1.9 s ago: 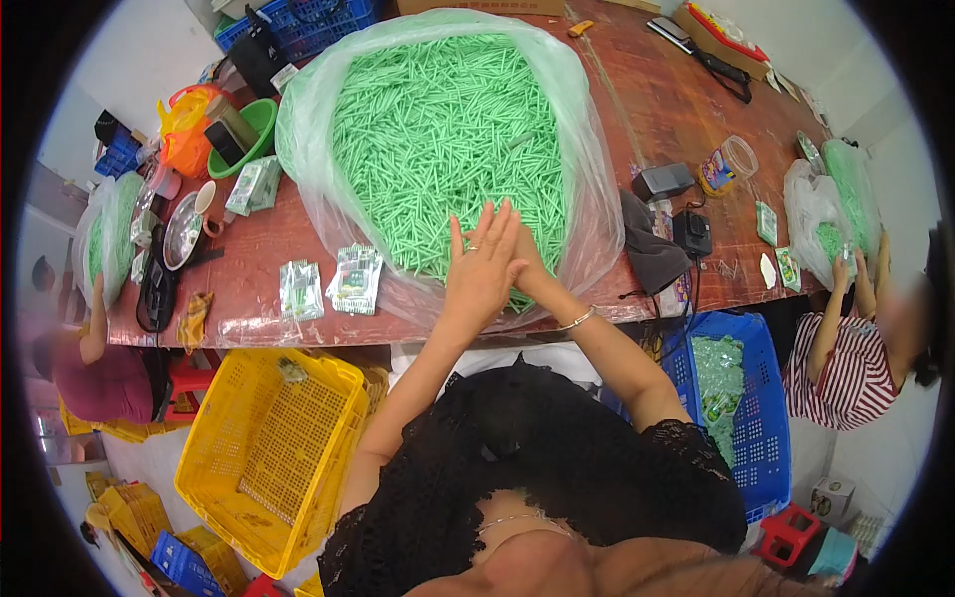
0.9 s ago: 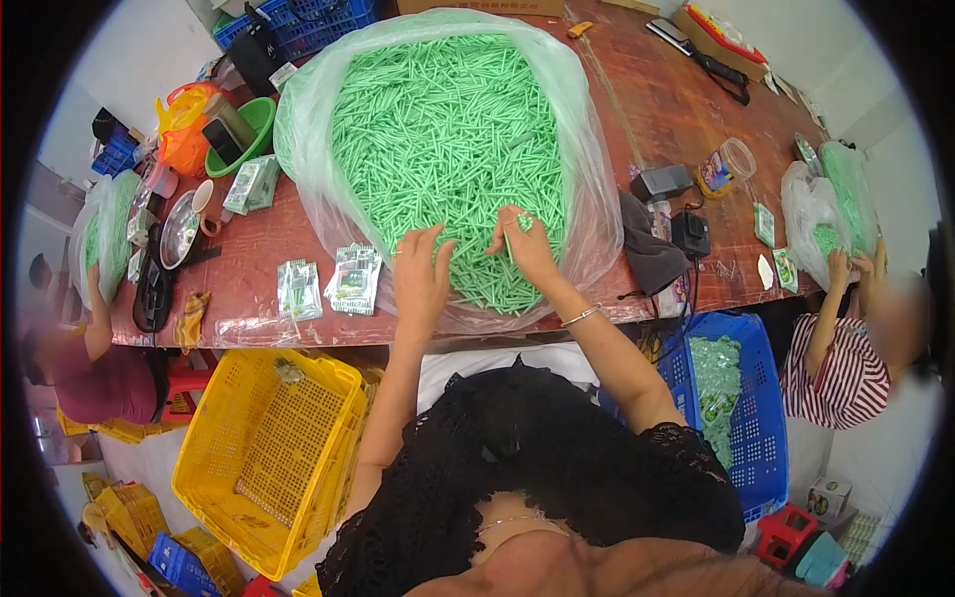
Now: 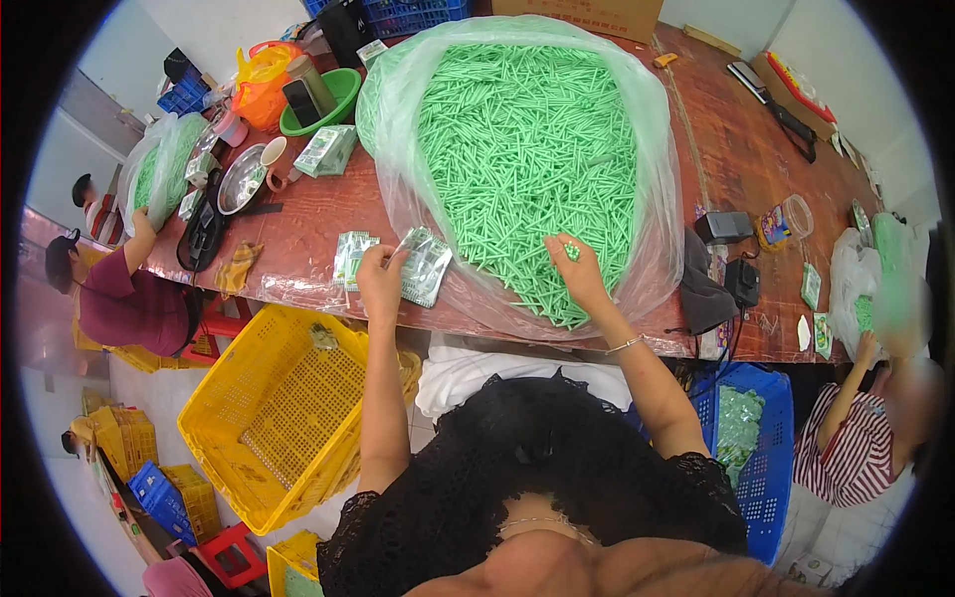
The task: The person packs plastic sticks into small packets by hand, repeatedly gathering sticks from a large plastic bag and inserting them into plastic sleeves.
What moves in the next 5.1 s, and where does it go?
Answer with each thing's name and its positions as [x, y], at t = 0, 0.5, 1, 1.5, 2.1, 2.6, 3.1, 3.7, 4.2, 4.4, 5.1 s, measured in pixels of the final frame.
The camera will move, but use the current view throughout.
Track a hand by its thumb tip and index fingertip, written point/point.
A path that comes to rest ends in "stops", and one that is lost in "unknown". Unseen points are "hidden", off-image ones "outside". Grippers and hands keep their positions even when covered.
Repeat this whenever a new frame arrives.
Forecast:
small printed plastic packet: [424, 269] [507, 260] [550, 268] [548, 273] [568, 239] [510, 258] [353, 250] [375, 263] stops
bunch of green plastic sticks: [570, 251] [541, 247] [609, 235] [575, 238] [562, 239] [510, 254] [353, 248] hidden hidden hidden hidden
left hand: [404, 255]/[392, 257] [496, 256]/[487, 255] [530, 255]/[533, 253] [533, 252]/[536, 244] [523, 238]/[522, 213] [494, 263]/[491, 251] [363, 260]/[344, 243] [552, 287]/[552, 267] [548, 287]/[548, 269] stops
right hand: [545, 241]/[548, 260] [517, 262]/[522, 251] [623, 200]/[587, 217] [546, 236]/[529, 214] [567, 256]/[582, 253] [515, 260]/[513, 257] [569, 243]/[577, 250] [577, 246]/[595, 231] [561, 241]/[579, 230] [578, 221]/[588, 219] [559, 214]/[561, 231]

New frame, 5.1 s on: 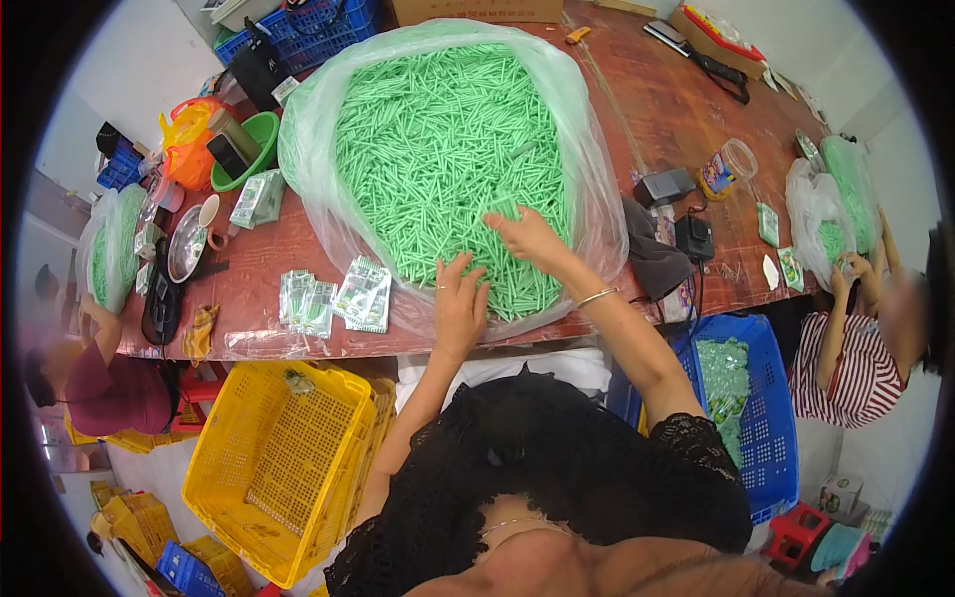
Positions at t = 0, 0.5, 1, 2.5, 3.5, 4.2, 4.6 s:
small printed plastic packet: [367, 296] [367, 296] [367, 296] [363, 293] [472, 275] [492, 277] [490, 275]
bunch of green plastic sticks: [504, 210] [496, 238] [538, 220] [512, 246] [506, 241] [524, 229] [497, 253]
left hand: [485, 287]/[481, 272] [503, 244]/[495, 231] [452, 218]/[443, 201] [341, 285]/[335, 283] [462, 258]/[457, 262] [477, 267]/[476, 269] [477, 261]/[480, 259]
right hand: [487, 214]/[494, 231] [486, 246]/[483, 233] [511, 203]/[506, 224] [487, 242]/[488, 264] [482, 251]/[487, 251] [533, 182]/[488, 208] [492, 210]/[457, 240]

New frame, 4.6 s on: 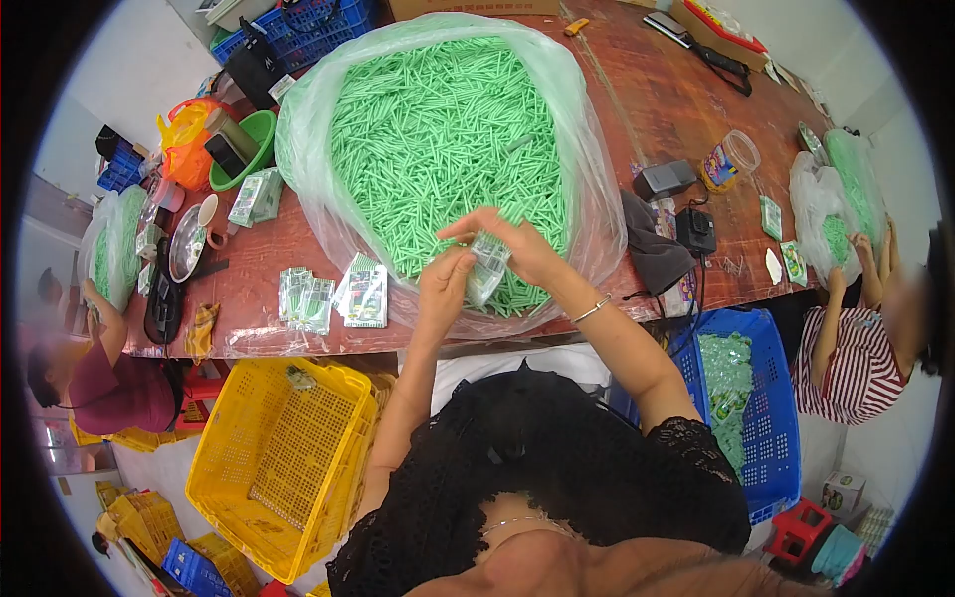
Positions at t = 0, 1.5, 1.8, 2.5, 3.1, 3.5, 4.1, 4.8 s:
small printed plastic packet: [485, 270] [478, 267] [472, 268] [486, 231] [314, 298] [306, 292] stops
bunch of green plastic sticks: [491, 248] [478, 255] [472, 258] [485, 231] [313, 299] hidden hidden hidden
left hand: [472, 256]/[475, 254] [472, 246]/[473, 231] [466, 250]/[467, 235] [457, 244]/[434, 207] [318, 303]/[297, 289] [326, 293]/[304, 277] [467, 280]/[463, 256] [478, 277]/[472, 252]
right hand: [485, 205]/[451, 235] [501, 214]/[509, 197] [512, 203]/[529, 201] [496, 225]/[501, 217] [441, 263]/[445, 263] [506, 247]/[514, 241] [507, 212]/[521, 211] [513, 192]/[514, 184]

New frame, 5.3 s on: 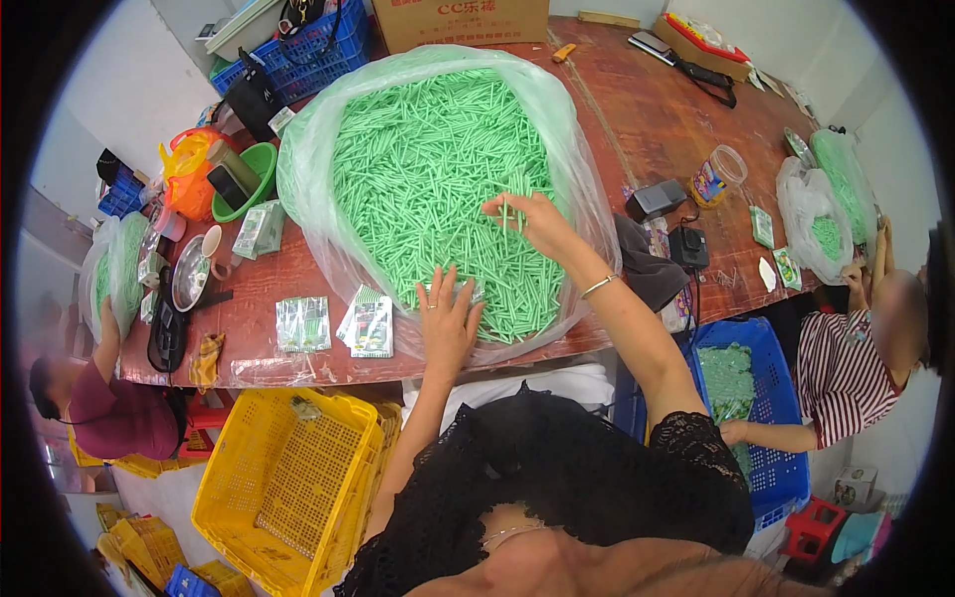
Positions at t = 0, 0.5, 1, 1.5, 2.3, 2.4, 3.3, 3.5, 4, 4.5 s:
small printed plastic packet: [466, 293] [466, 293] [466, 293] [466, 293] [466, 293] [466, 293] [466, 293] [466, 293] [445, 281] [470, 299]
bunch of green plastic sticks: [510, 215] [513, 238] [509, 249] [504, 259] [521, 243] [521, 244] [521, 253] [521, 255] [519, 253] [507, 272]
left hand: [480, 306]/[471, 283] [473, 305]/[467, 281] [518, 264]/[516, 231] [491, 273]/[485, 247] [474, 274]/[477, 258] [478, 277]/[480, 261] [519, 272]/[520, 237] [513, 275]/[507, 242] [439, 289]/[428, 286] [461, 295]/[453, 291]
right hand: [507, 190]/[496, 206] [493, 231]/[497, 247] [493, 260]/[493, 254] [489, 262]/[497, 253] [500, 246]/[517, 248] [495, 262]/[516, 256] [493, 257]/[499, 253] [501, 253]/[502, 251] [494, 252]/[497, 266] [482, 286]/[486, 279]

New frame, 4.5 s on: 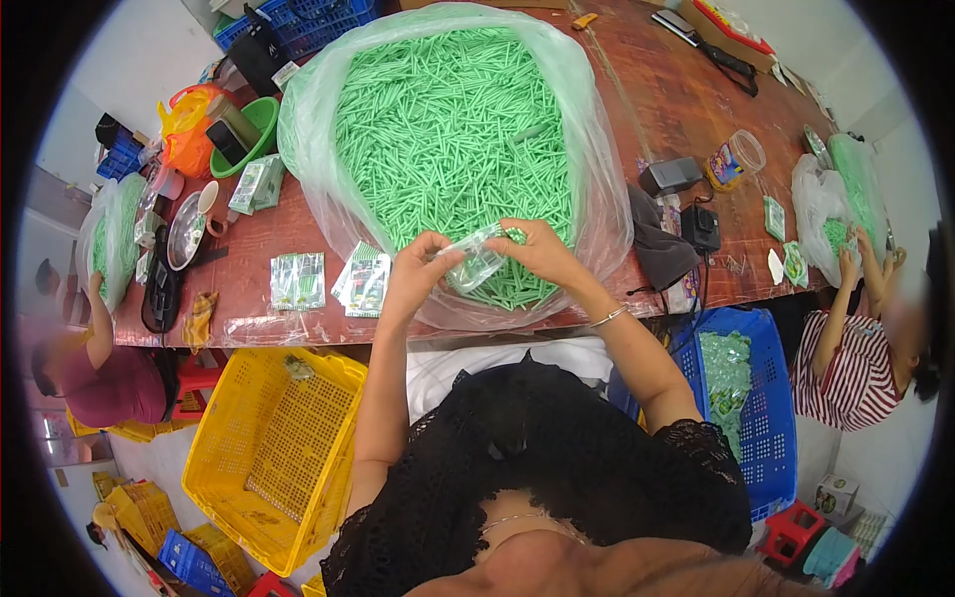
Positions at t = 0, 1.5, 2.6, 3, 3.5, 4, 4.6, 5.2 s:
small printed plastic packet: [473, 260] [502, 259] [507, 270] [501, 273] [490, 266] [492, 265] [506, 266] [497, 258]
bunch of green plastic sticks: [513, 234] [524, 221] [533, 219] [535, 219] [520, 233] [523, 236] [526, 222] [504, 233]
left hand: [463, 256]/[456, 251] [480, 247]/[481, 242] [488, 255]/[486, 260] [480, 252]/[481, 258] [479, 250]/[475, 253] [480, 252]/[477, 255] [484, 259]/[488, 252] [479, 241]/[483, 237]
right hand: [486, 247]/[490, 240] [544, 180]/[508, 193] [557, 175]/[533, 201] [558, 178]/[536, 200] [493, 240]/[500, 239] [496, 241]/[504, 245] [542, 175]/[521, 198] [487, 216]/[468, 213]

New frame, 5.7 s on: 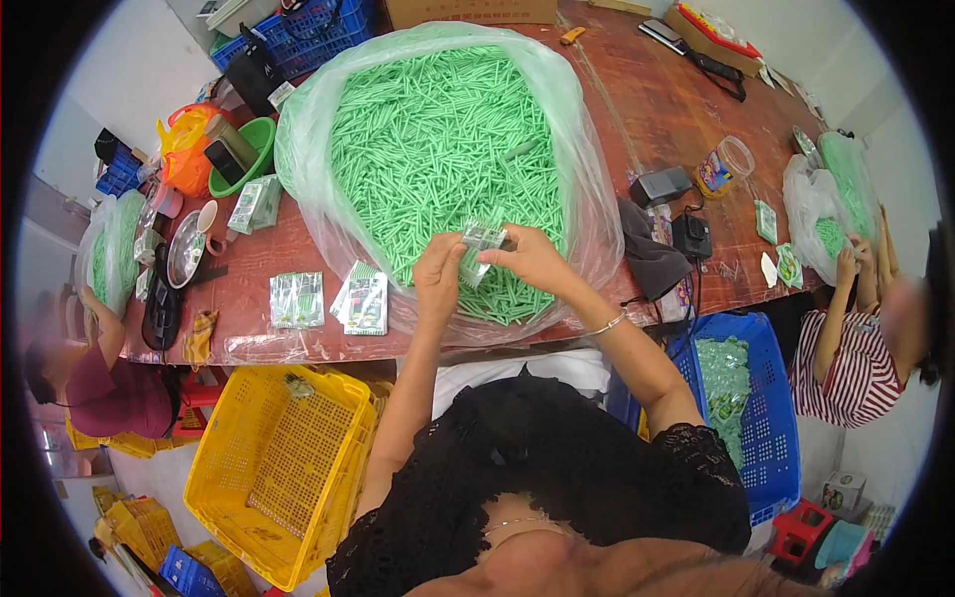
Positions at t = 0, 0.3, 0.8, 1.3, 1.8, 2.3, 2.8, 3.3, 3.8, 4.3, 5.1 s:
small printed plastic packet: [479, 252] [489, 241] [503, 247] [441, 271] [291, 300] [301, 298] stops
bunch of green plastic sticks: [479, 249] [489, 241] [503, 247] [444, 267] [293, 298] hidden hidden hidden hidden hidden hidden
bunch of green plastic sticks: hidden hidden hidden hidden hidden hidden hidden hidden [510, 189] [507, 210] [495, 226]
left hand: [465, 245]/[464, 234] [465, 250]/[451, 221] [454, 248]/[446, 222] [431, 276]/[433, 266] [299, 303]/[281, 290] [480, 287]/[473, 262] [474, 288]/[472, 268] [473, 289]/[472, 269] unknown
right hand: [479, 257]/[486, 240] [499, 251]/[501, 235] [508, 245]/[513, 240] [443, 263]/[439, 258] [474, 255]/[476, 258] [544, 185]/[531, 175] [521, 211]/[528, 202] [511, 217]/[520, 197] [507, 176]/[504, 184] [490, 228]/[517, 213] [488, 247]/[503, 228]

